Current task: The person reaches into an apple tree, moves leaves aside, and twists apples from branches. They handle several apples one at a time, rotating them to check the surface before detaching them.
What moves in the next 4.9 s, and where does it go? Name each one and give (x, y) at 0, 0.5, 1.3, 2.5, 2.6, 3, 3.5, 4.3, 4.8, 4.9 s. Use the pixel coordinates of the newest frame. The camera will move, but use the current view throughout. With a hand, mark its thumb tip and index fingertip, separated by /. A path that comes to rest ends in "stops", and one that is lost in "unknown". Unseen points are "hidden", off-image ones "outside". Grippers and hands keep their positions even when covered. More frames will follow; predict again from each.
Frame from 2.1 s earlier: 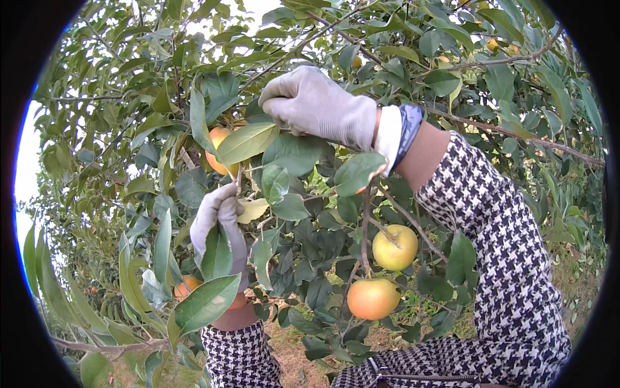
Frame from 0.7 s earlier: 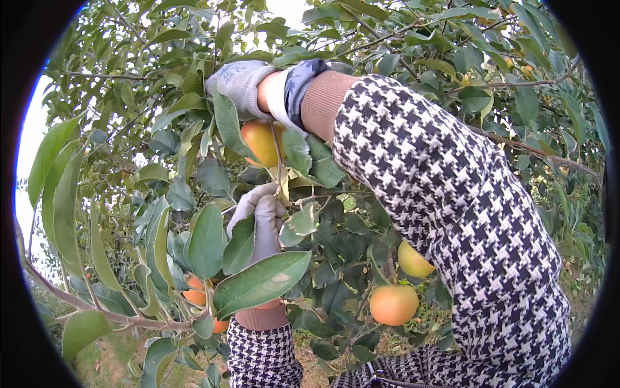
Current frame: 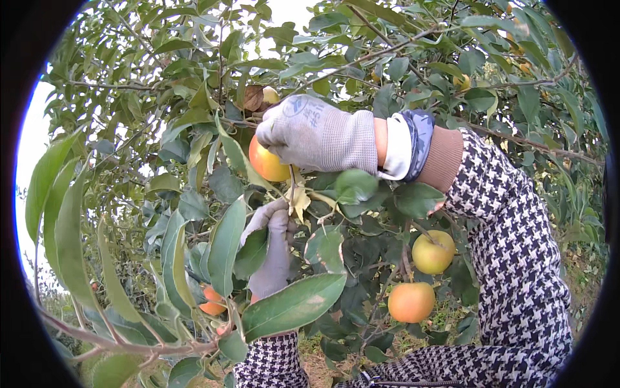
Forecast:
thin leafy twig: (293, 181) (239, 204) (254, 203) (256, 208) (253, 212) (247, 214) (246, 221) (252, 213) (273, 191) (256, 152)
left hand: (278, 206)/(283, 201) (232, 241)/(236, 232) (243, 242)/(247, 230) (239, 257)/(245, 245) (237, 260)/(244, 248) (234, 263)/(242, 251) (238, 273)/(245, 258) (239, 259)/(241, 247) (273, 245)/(265, 227) (278, 251)/(264, 219)
right hand: (275, 146)/(270, 145) (266, 71)/(255, 63) (313, 100)/(307, 92) (247, 119)/(232, 114) (241, 126)/(225, 122) (271, 92)/(268, 89) (263, 111)/(265, 99) (294, 117)/(303, 115) (289, 183)/(263, 180) (287, 199)/(261, 201)

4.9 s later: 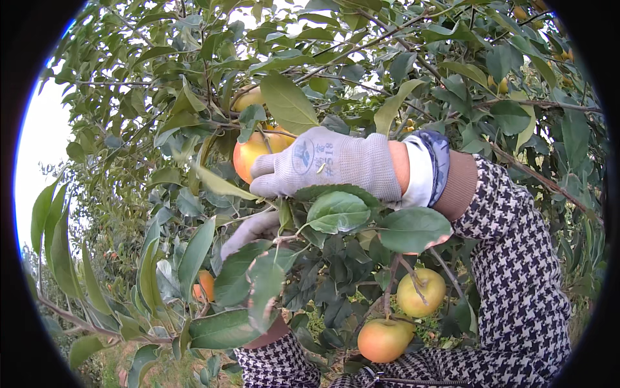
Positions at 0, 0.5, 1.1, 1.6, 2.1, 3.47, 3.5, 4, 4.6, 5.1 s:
thin leafy twig: (268, 147) (277, 155) (278, 154) (278, 147) (288, 178) (319, 122) (319, 122) (319, 122) (319, 122) hidden
left hand: (279, 239)/(272, 210) (237, 132)/(246, 132) (247, 141)/(252, 130) (242, 147)/(256, 139) (253, 143)/(250, 139) (280, 157)/(281, 141) (274, 155)/(275, 142) (243, 146)/(251, 139) (262, 146)/(266, 136) (279, 146)/(287, 136)
right hand: (294, 194)/(270, 192) (297, 201)/(287, 198) (288, 194)/(285, 200) (310, 209)/(290, 198) (323, 213)/(302, 197) (322, 156)/(304, 140) (323, 157)/(303, 140) (309, 154)/(293, 139) (316, 140)/(315, 133) (286, 128)/(273, 124)

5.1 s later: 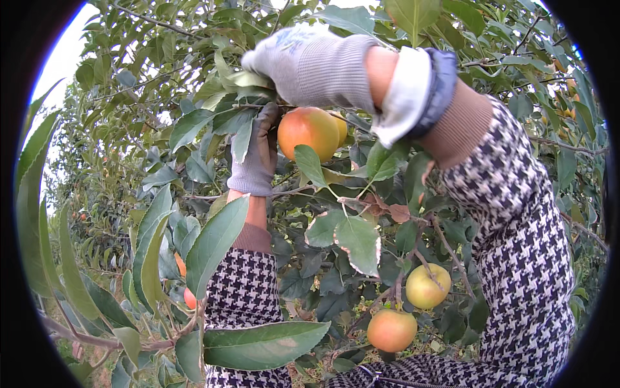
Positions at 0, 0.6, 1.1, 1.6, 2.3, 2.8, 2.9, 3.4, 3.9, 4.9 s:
large red-yellow apple: (308, 135) (308, 135) (308, 135) (308, 135) (322, 145) (333, 144) (337, 149) (330, 151) (323, 150) (313, 148)
left hand: (262, 108)/(274, 100) (286, 117)/(271, 98) (274, 114)/(266, 103) (261, 108)/(278, 110) (270, 129)/(279, 123) (262, 119)/(274, 113) (241, 122)/(251, 115) (277, 125)/(285, 114) (280, 126)/(277, 115) (277, 120)/(289, 118)
right hand: (276, 77)/(262, 72) (314, 90)/(301, 90) (297, 86)/(289, 82) (354, 77)/(344, 68) (328, 106)/(322, 103) (323, 100)/(317, 98) (322, 107)/(309, 100) (325, 114)/(315, 103) stops

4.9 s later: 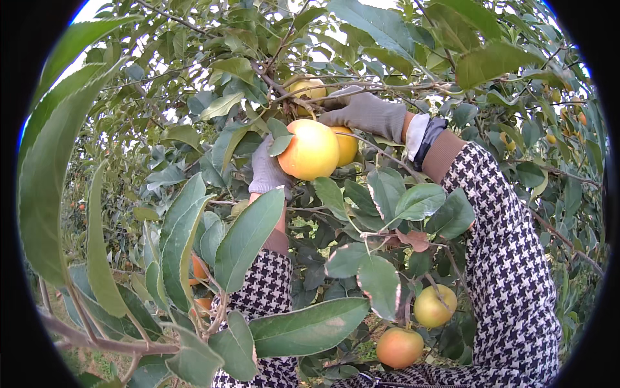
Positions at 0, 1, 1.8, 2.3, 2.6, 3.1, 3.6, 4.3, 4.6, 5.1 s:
large red-yellow apple: (308, 149) (313, 158) (315, 148) (321, 151) (313, 153) (314, 155) (327, 139) (347, 129) (334, 132) (334, 132)
left hand: (280, 124)/(292, 123) (288, 128)/(289, 124) (273, 103)/(288, 100) (287, 132)/(294, 130) (277, 116)/(282, 113) (291, 118)/(295, 120) (284, 204)/(277, 196) (324, 282)/(326, 264) (319, 296)/(319, 271) (328, 320)/(349, 298)
right hand: (322, 122)/(322, 112) (321, 129)/(314, 119) (323, 123)/(321, 116) (327, 129)/(325, 118) (322, 125)/(319, 114) (321, 128)/(313, 116) (336, 121)/(334, 118) (337, 125)/(339, 123) (322, 162)/(316, 141) (345, 95)/(354, 100)

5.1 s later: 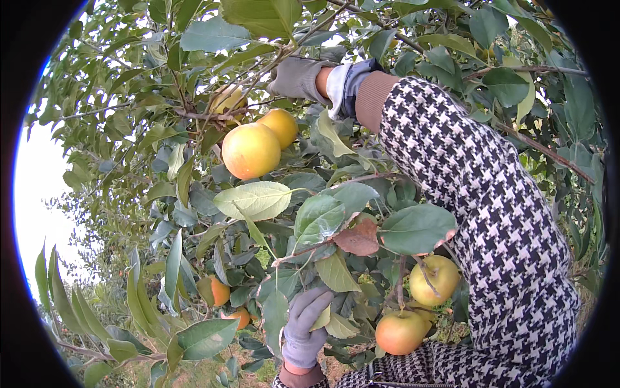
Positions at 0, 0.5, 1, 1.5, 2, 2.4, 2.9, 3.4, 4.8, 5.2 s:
left hand: (324, 314)/(331, 294) (327, 318)/(336, 300) (326, 322)/(334, 306) (330, 318)/(340, 306) (346, 324)/(348, 307) (329, 323)/(333, 310) (308, 312)/(312, 300) (173, 158)/(185, 145) (194, 104)/(199, 102) (203, 130)/(207, 131)
right hand: (266, 94)/(281, 91) (233, 100)/(238, 99) (230, 105)/(235, 96) (200, 71)/(191, 66) (201, 86)/(190, 76) (287, 61)/(283, 49) (320, 103)/(316, 95) (316, 308)/(301, 291) (309, 306)/(301, 286) (306, 305)/(296, 287)

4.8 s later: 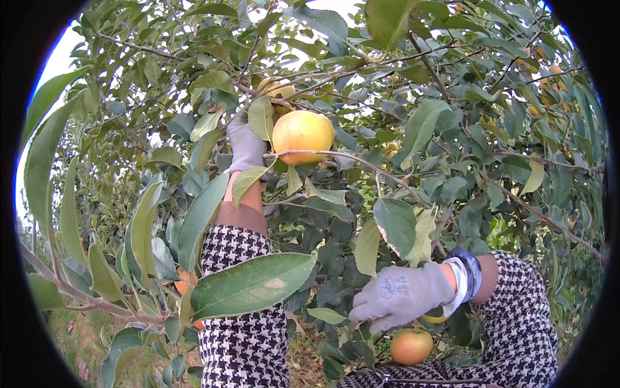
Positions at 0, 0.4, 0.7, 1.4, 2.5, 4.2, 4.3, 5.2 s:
left hand: (267, 102)/(267, 101) (253, 133)/(255, 135) (225, 127)/(232, 129) (226, 134)/(227, 128) (236, 106)/(243, 100) (311, 138)/(313, 142) (315, 147)/(318, 147) (300, 146)/(287, 128)
right hand: (376, 331)/(368, 315) (374, 331)/(365, 316) (374, 331)/(365, 315) (375, 331)/(367, 314) (371, 333)/(361, 317) (322, 109)/(313, 97) (334, 101)/(329, 96) (305, 103)/(302, 87)

